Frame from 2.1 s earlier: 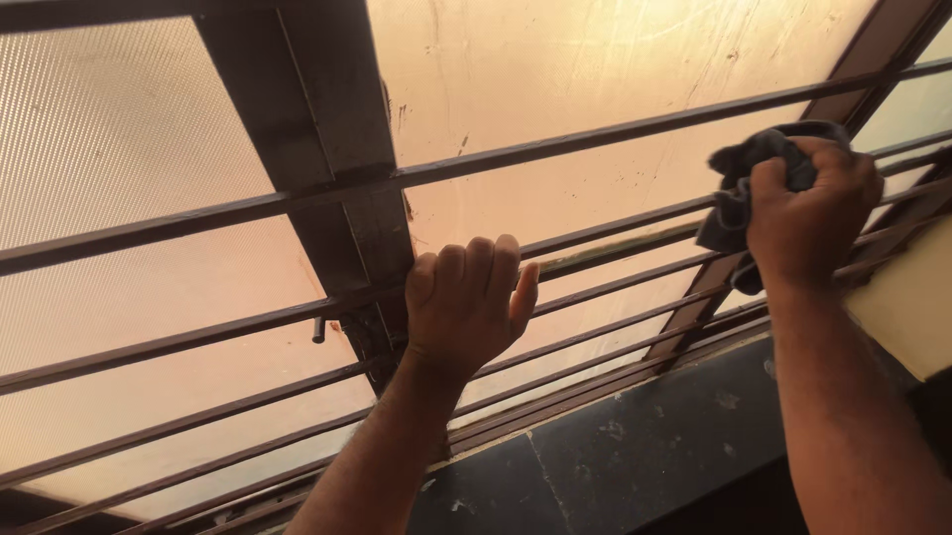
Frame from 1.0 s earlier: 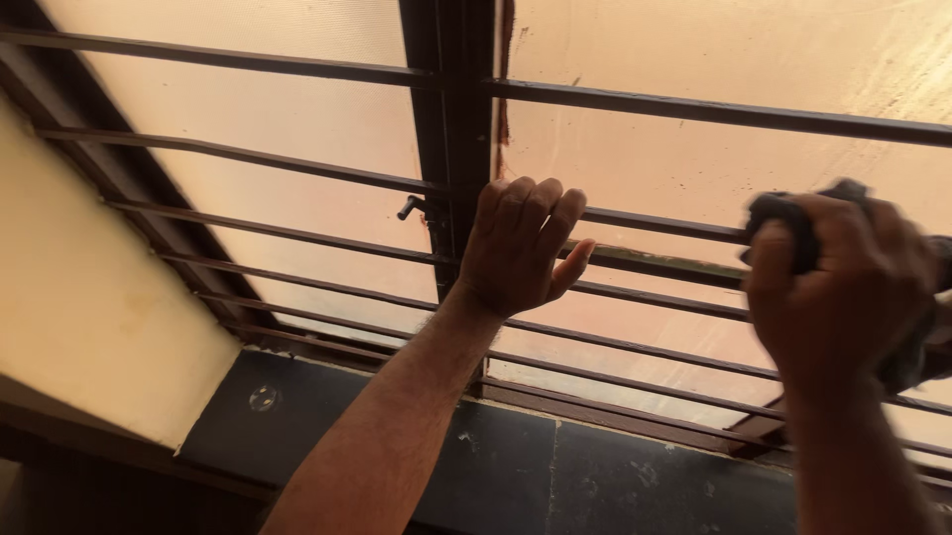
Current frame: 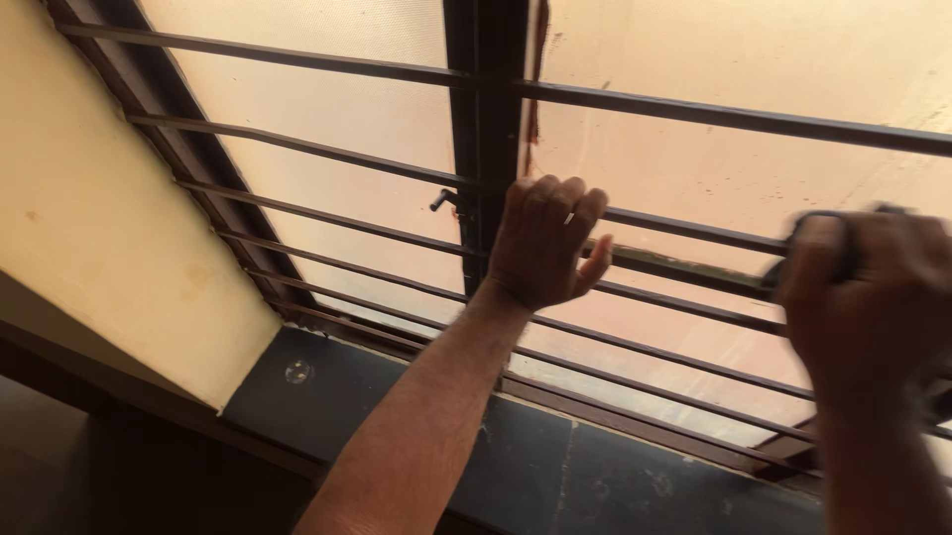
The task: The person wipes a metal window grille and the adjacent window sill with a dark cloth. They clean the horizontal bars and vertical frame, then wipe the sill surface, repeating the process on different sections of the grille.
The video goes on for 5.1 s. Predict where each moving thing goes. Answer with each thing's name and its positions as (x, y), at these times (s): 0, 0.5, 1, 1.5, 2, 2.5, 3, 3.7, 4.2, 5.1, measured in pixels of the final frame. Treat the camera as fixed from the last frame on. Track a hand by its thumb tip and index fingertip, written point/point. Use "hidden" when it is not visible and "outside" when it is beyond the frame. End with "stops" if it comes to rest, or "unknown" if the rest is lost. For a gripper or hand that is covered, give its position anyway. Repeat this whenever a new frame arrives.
dark cloth: (834, 273) (893, 272) (874, 250) (672, 212) outside (782, 232) (903, 275) (724, 275) (808, 356) (678, 376)
left hand: (603, 233)/(595, 195) (613, 228)/(605, 191) (613, 231)/(596, 187) (625, 240)/(615, 191) (590, 238)/(591, 189) (595, 234)/(585, 188) (594, 249)/(613, 197) (596, 243)/(593, 189) (578, 243)/(592, 189) (625, 275)/(603, 216)

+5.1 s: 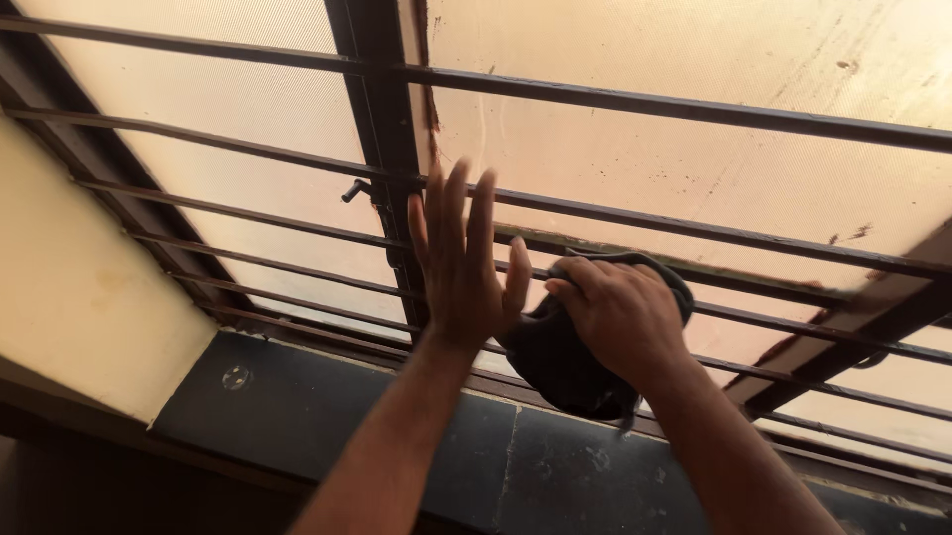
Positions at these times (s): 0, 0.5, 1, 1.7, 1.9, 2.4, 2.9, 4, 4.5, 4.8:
dark cloth: (573, 349) (660, 345) (584, 264) (510, 306) (645, 347) (656, 298) (582, 331) (522, 301) (690, 353) (655, 377)
left hand: (512, 252)/(482, 193) (634, 344)/(636, 317) (578, 282)/(569, 231) (404, 285)/(401, 236) (406, 290)/(403, 234) (422, 291)/(396, 239) (545, 346)/(484, 323) (463, 289)/(444, 329) (606, 331)/(575, 341) (574, 389)/(555, 390)
right hand: (550, 285)/(561, 270) (688, 299)/(695, 284) (578, 308)/(611, 245) (529, 286)/(513, 245) (672, 315)/(670, 275) (672, 309)/(667, 284) (603, 291)/(592, 276) (562, 340)/(549, 330) (724, 394)/(692, 359) (686, 369)/(661, 334)

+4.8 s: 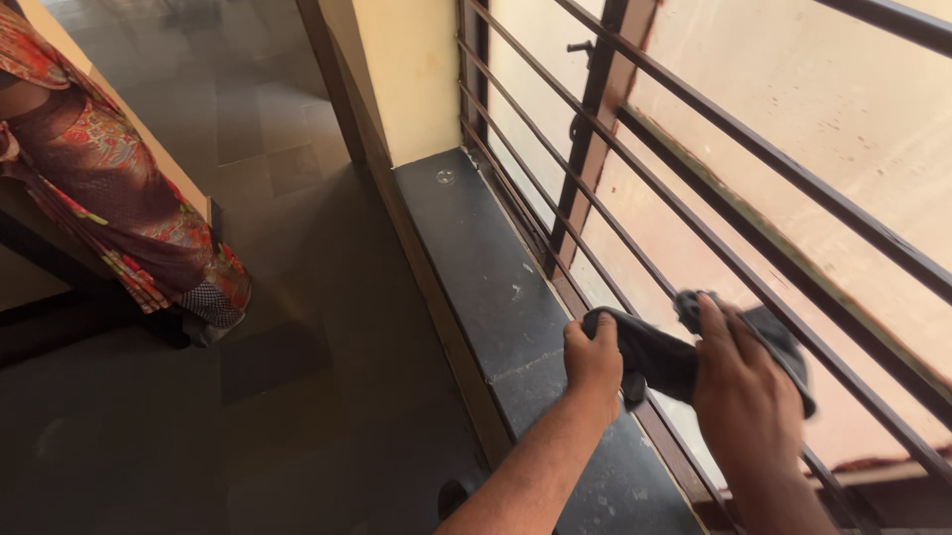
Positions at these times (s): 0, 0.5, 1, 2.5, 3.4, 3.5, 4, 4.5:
dark cloth: (677, 354) (630, 221) (639, 230) (578, 252) (605, 304) (596, 284) (570, 261) (632, 417)
left hand: (607, 315)/(596, 319) (623, 272)/(619, 287) (628, 283)/(618, 299) (577, 242)/(551, 247) (607, 282)/(560, 278) (591, 265)/(545, 267) (561, 239)/(535, 250) (615, 358)/(600, 367)
right hand: (702, 346)/(706, 301) (594, 229)/(595, 194) (614, 252)/(602, 197) (588, 267)/(595, 250) (625, 358)/(637, 308) (609, 332)/(623, 290) (581, 287)/(591, 253) (669, 424)/(651, 366)

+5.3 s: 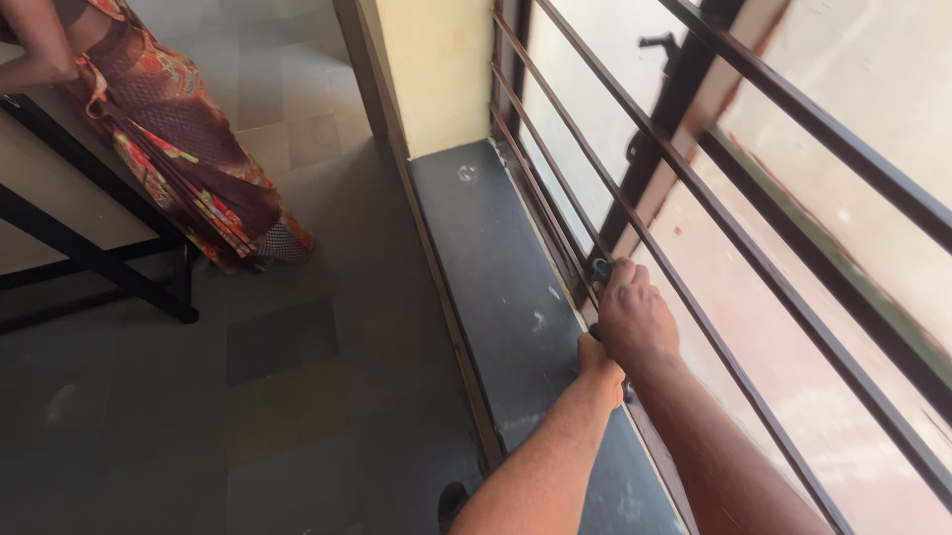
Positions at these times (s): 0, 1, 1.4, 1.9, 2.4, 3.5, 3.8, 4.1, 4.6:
dark cloth: (601, 282) (706, 471) (663, 382) (608, 304) (716, 497) (681, 255) (663, 238) (702, 306) (862, 487)
left hand: (635, 326)/(619, 334) (711, 464)/(661, 448) (655, 385)/(643, 383) (627, 317)/(611, 324) (724, 508)/(724, 511) (662, 231)/(615, 242) (652, 218)/(608, 226) (690, 265)/(644, 260) (801, 400)/(737, 375)
right hand: (599, 284)/(626, 275) (727, 492)/(755, 458) (677, 411)/(695, 389) (612, 315)/(638, 307) (749, 533)/(766, 482) (696, 299)/(719, 283) (680, 269)/(700, 255) (727, 332)/(742, 316) outside

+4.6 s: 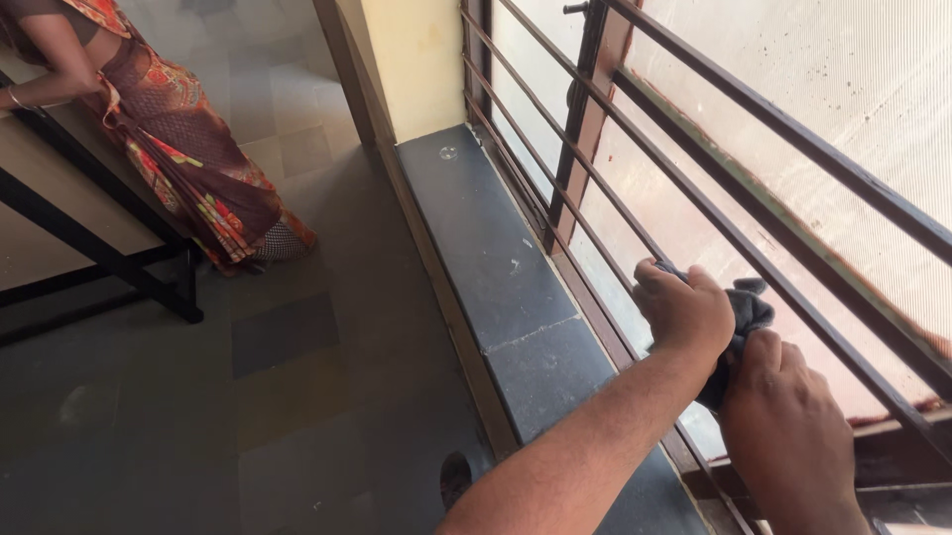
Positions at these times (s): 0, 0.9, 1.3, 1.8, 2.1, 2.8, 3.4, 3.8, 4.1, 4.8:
dark cloth: (738, 324) (627, 207) (722, 320) (655, 271) (601, 203) (609, 186) (646, 377) (597, 311) (577, 245) (637, 365)
left hand: (697, 273)/(654, 268) (603, 171)/(551, 174) (698, 262)/(637, 265) (644, 260)/(618, 239) (589, 186)/(570, 190) (617, 181)/(596, 187) (632, 354)/(635, 343) (592, 309)/(587, 307) (562, 242)/(555, 249) (635, 345)/(626, 350)
right hand: (732, 377)/(762, 364) (635, 230)/(649, 222) (736, 356)/(750, 329) (675, 267)/(695, 260) (612, 203)/(632, 199) (618, 207)/(635, 199) (684, 381)/(677, 347) (610, 313)/(612, 284) (588, 236)/(598, 233) (665, 327)/(672, 333)

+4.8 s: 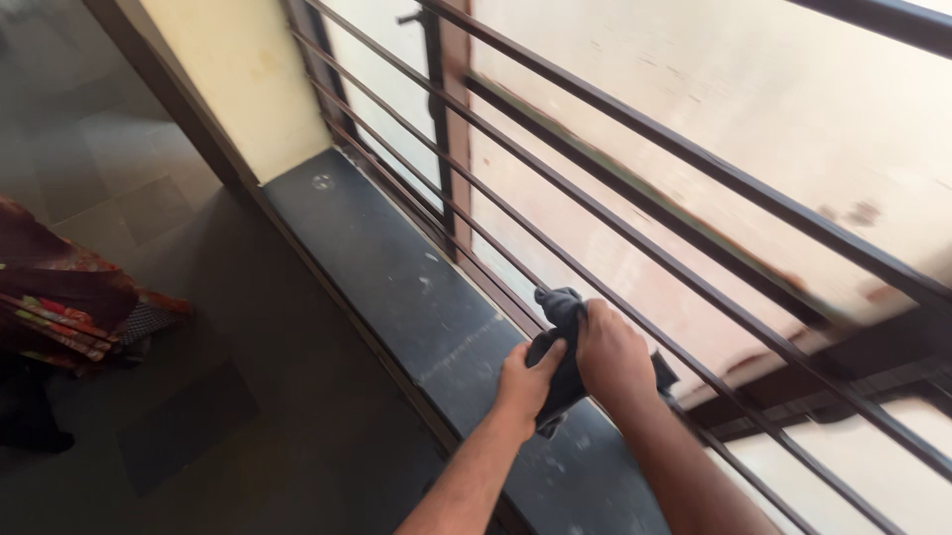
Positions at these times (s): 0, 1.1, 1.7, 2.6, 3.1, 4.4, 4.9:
dark cloth: (565, 357) (584, 289) (529, 230) (517, 164) (461, 151) (481, 185) (477, 167)
left hand: (559, 338)/(552, 342) (519, 258)/(518, 238) (511, 249)/(513, 250) (546, 220)/(522, 220) (490, 183)/(456, 197) (508, 188)/(499, 195) (488, 187)/(491, 203)
right hand: (580, 315)/(588, 317) (626, 222)/(631, 183) (552, 203)/(552, 156) (512, 176)/(532, 162) (465, 133)/(487, 111) (486, 150)/(508, 148) (488, 154)/(505, 152)

